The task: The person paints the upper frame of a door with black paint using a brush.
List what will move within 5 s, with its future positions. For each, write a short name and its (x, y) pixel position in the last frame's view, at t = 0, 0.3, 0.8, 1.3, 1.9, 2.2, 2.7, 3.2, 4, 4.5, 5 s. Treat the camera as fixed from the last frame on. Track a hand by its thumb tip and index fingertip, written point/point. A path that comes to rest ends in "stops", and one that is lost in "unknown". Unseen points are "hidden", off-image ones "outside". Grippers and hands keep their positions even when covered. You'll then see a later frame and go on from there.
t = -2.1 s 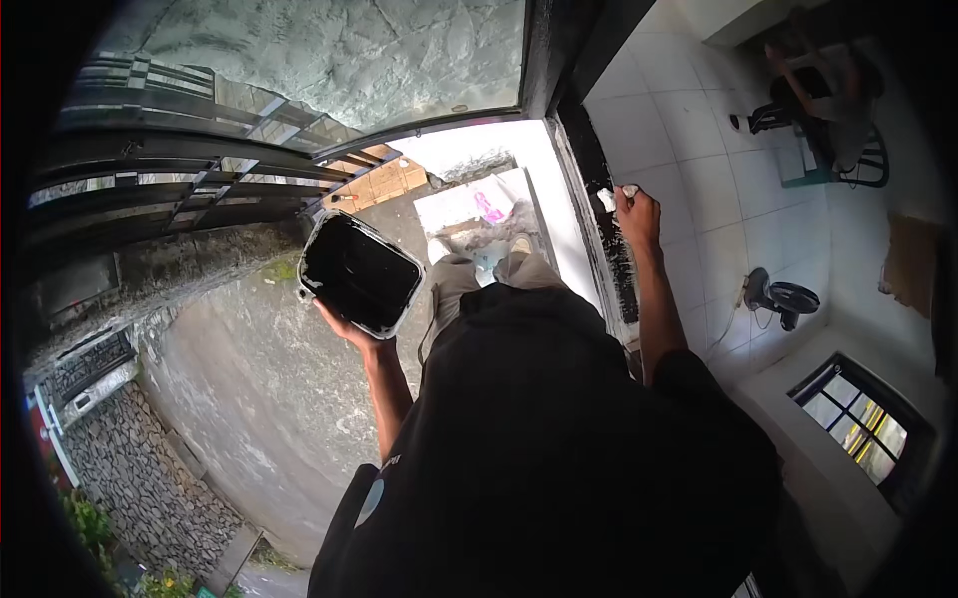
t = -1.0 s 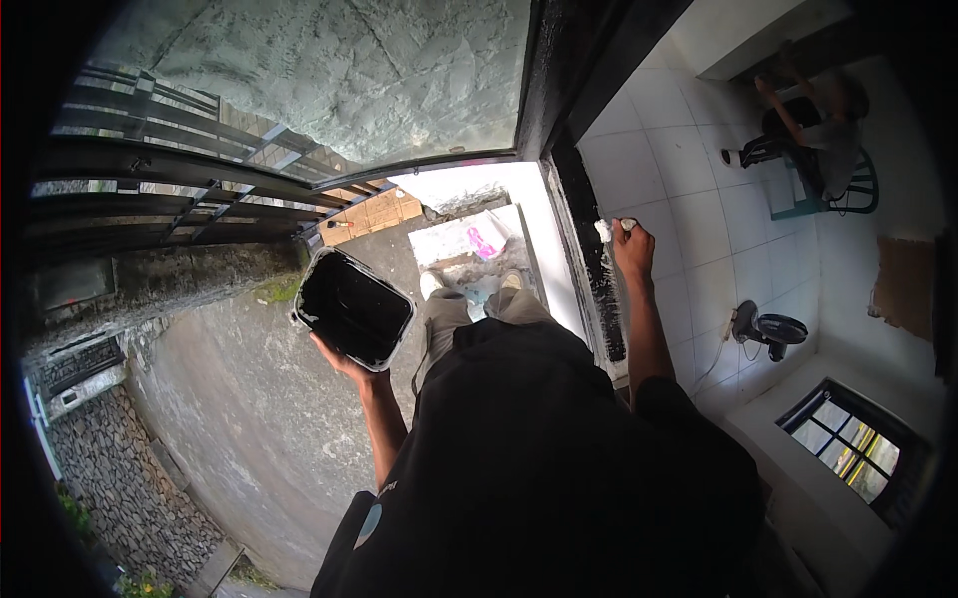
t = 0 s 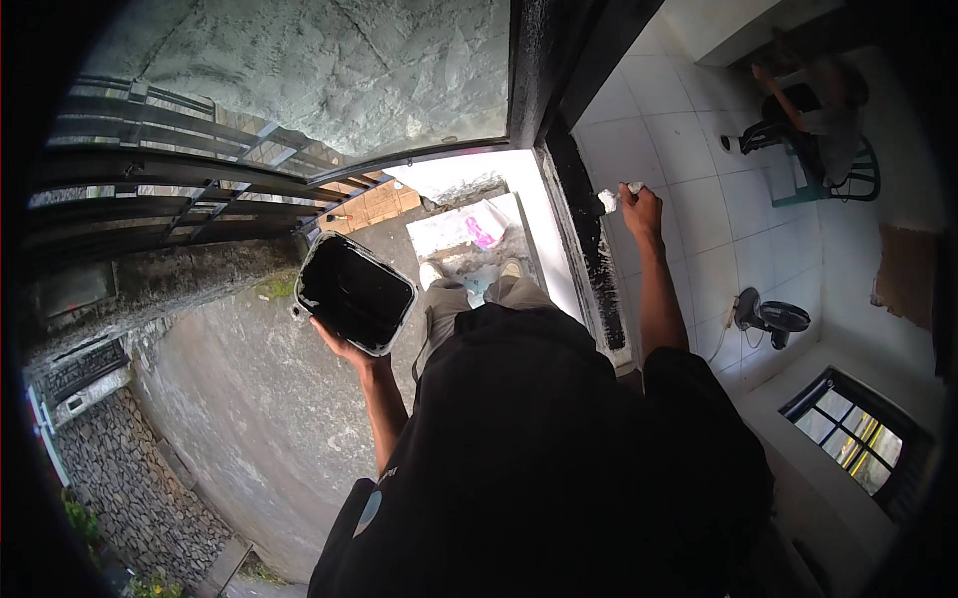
plastic tub of black paint: (355, 295) (355, 293) (352, 294) (352, 292) (347, 317) (350, 304) (347, 310) (348, 319) (357, 302) (369, 279) (369, 254)
white-stained paintbrush: (615, 197) (605, 170) (612, 228) (605, 221) (603, 231) (607, 220) (602, 214) (581, 158) (595, 162) (614, 232) (623, 294)
left hand: (310, 322)/(321, 284) (309, 321)/(320, 285) (309, 321)/(319, 286) (308, 321)/(316, 284) (308, 350)/(315, 311) (309, 336)/(316, 298) (308, 344)/(315, 308) (311, 356)/(315, 320) (317, 339)/(320, 300) (319, 307)/(331, 271) (317, 268)/(337, 237)
right hand: (621, 184)/(627, 190) (611, 163)/(616, 168) (616, 227)/(622, 230) (608, 214)/(615, 219) (609, 227)/(614, 229) (612, 216)/(617, 221) (607, 207)/(612, 209) (583, 147)/(591, 150) (601, 154)/(607, 161) (619, 231)/(623, 233) (628, 293)/(632, 294)

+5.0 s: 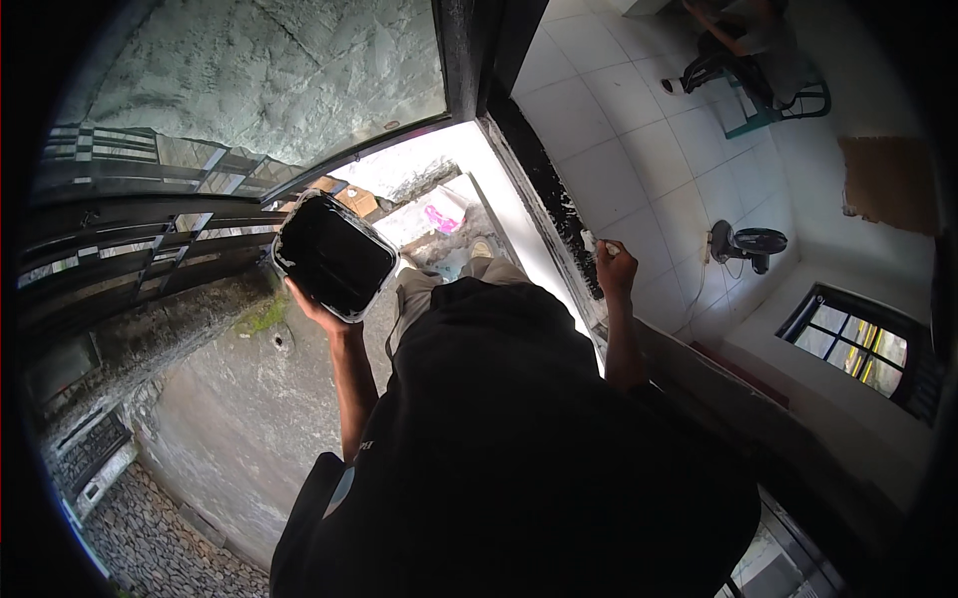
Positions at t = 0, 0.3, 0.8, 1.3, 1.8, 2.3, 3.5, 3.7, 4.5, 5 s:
plastic tub of black paint: (334, 256) (339, 254) (354, 225) (331, 243) (314, 248) (309, 246) (354, 220) (374, 210) (332, 271) (353, 280)
white-stained paintbrush: (596, 244) (598, 233) (372, 226) (355, 248) (328, 262) (322, 251) (394, 206) (478, 193) (574, 160) (570, 167)
left hand: (285, 281)/(298, 246) (287, 275)/(311, 242) (307, 234)/(307, 209) (294, 245)/(291, 223) (284, 251)/(277, 232) (283, 248)/(275, 228) (306, 219)/(317, 197) (321, 210)/(334, 190) (291, 298)/(301, 268) (314, 312)/(323, 281)
right hand: (601, 242)/(604, 243) (618, 233)/(616, 239) (395, 207)/(405, 203) (355, 231)/(370, 231) (327, 248)/(344, 248) (319, 237)/(336, 236) (429, 181)/(431, 192) (530, 185)/(514, 199) (602, 153)/(590, 164) (595, 154)/(590, 166)

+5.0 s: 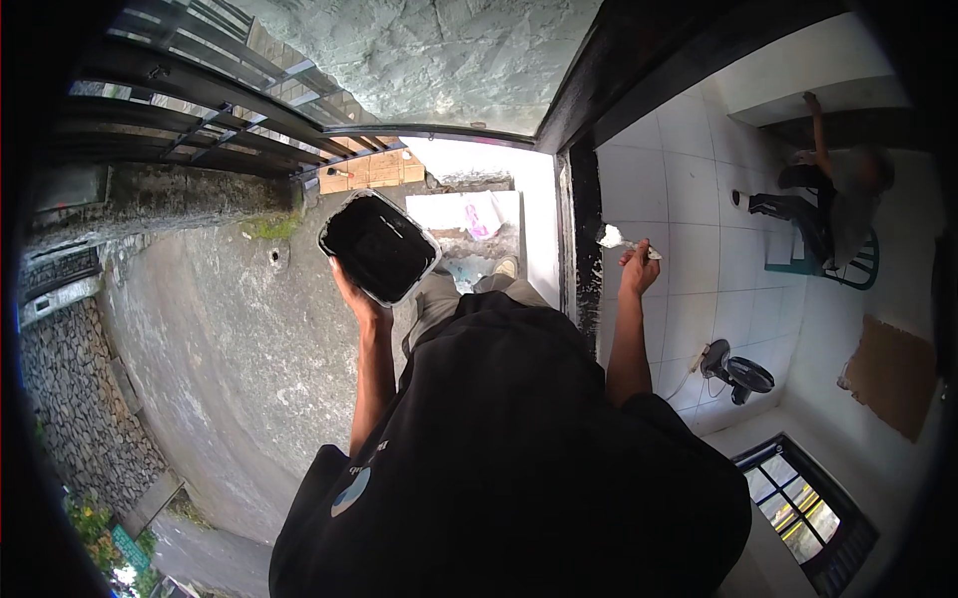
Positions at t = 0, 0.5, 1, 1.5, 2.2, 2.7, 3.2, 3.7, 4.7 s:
plastic tub of black paint: (379, 248) hidden hidden hidden (376, 249) (379, 247) (383, 246) (400, 237) (380, 243)
white-stained paintbrush: (618, 239) (616, 244) (620, 240) (618, 241) (611, 231) (610, 242) (603, 221) (603, 272) (619, 240)
right hand: (645, 239)/(635, 246) (639, 240)/(631, 246) (642, 239)/(634, 244) (633, 237)/(630, 242) (621, 225)/(623, 227) (623, 233)/(624, 240) (609, 219)/(614, 220) (608, 279)/(607, 273) (630, 249)/(628, 243)

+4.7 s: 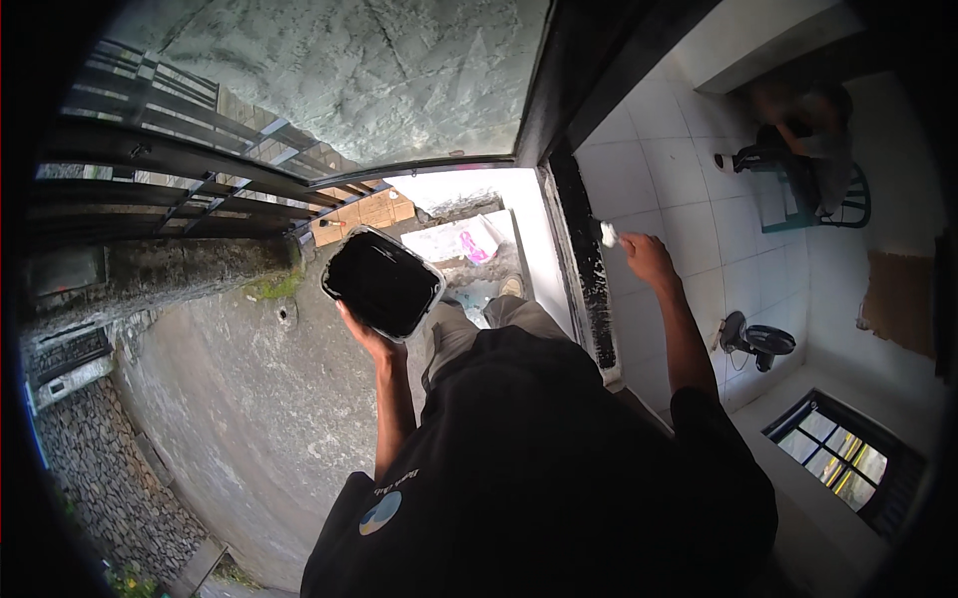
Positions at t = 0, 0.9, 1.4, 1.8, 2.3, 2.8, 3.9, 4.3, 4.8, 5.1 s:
plastic tub of black paint: (383, 284) (377, 290) (435, 277) (460, 258) (475, 251) (447, 246) (458, 243) (469, 250) (481, 259) (489, 264)
white-stained paintbrush: (614, 236) (609, 289) (621, 226) (626, 270) (639, 270) (628, 280) (612, 285) (613, 298) (622, 248) (629, 211)
left hand: (336, 306)/(348, 277) (337, 310)/(345, 278) (421, 287)/(409, 246) (420, 223)/(446, 209) (445, 214)/(478, 212) (428, 217)/(431, 208) (432, 230)/(442, 205) unknown
right hand: (625, 243)/(623, 238) (616, 295)/(613, 289) (636, 242)/(629, 237) (653, 282)/(636, 280) (670, 281)/(652, 276) (633, 284)/(634, 285) (595, 292)/(613, 294) (601, 307)/(617, 306) (611, 253)/(634, 255) (642, 220)/(641, 219)

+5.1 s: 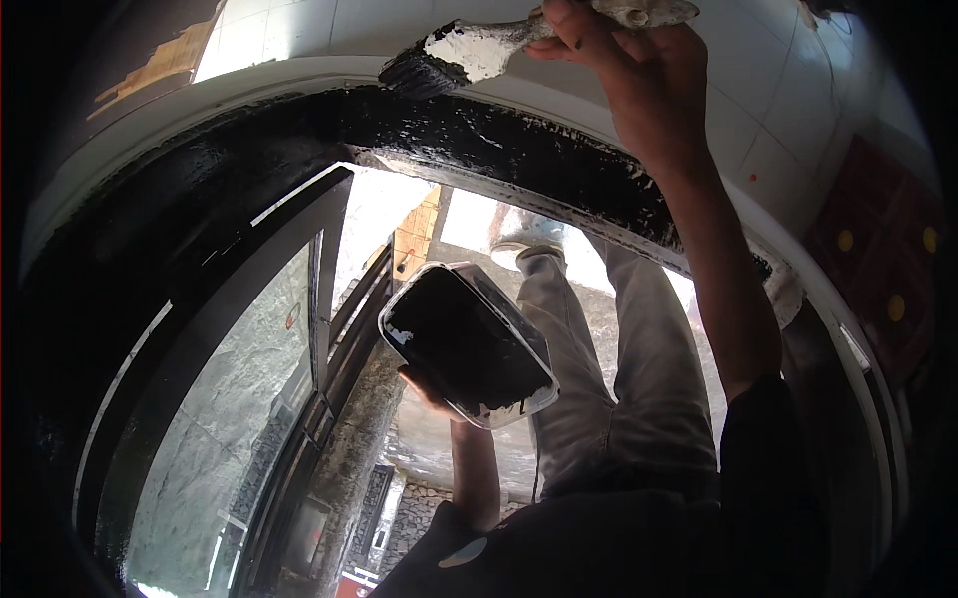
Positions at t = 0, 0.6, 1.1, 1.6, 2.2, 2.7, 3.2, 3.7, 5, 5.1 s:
white-stained paintbrush: (506, 39) (407, 45) (450, 85) (602, 186) (462, 44) (492, 51) (522, 72) (502, 13) (494, 54) (546, 102)
right hand: (554, 18)/(550, 15) (426, 26)/(431, 21) (466, 81)/(482, 70) (620, 196)/(633, 184) (486, 13)/(491, 19) (503, 25)/(508, 24) (540, 41)/(542, 42) outside outside/(518, 9) (562, 55)/(574, 62)

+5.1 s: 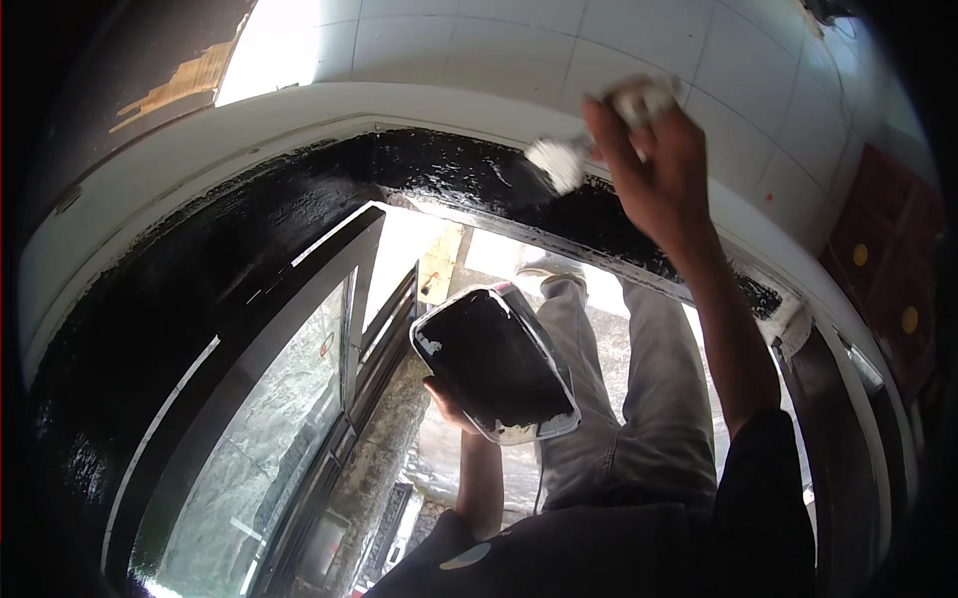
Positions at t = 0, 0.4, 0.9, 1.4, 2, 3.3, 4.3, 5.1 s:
plastic tub of black paint: (494, 363) (463, 374) (434, 425) (422, 434) (437, 486) outside (586, 292) (501, 289)
white-stained paintbrush: (573, 152) (755, 331) (700, 393) outside outside outside (746, 425) (771, 325)
left hand: (420, 379)/(452, 328) (394, 384)/(422, 343) (374, 447)/(393, 406) (374, 459)/(399, 400) (388, 511)/(368, 454) (567, 596)/(446, 588) (510, 312)/(473, 233) (503, 326)/(429, 322)
right hand: (587, 109)/(598, 113) (760, 337)/(763, 344) (708, 395)/(716, 393) outside outside outside (778, 450)/(771, 439) (788, 341)/(791, 331)

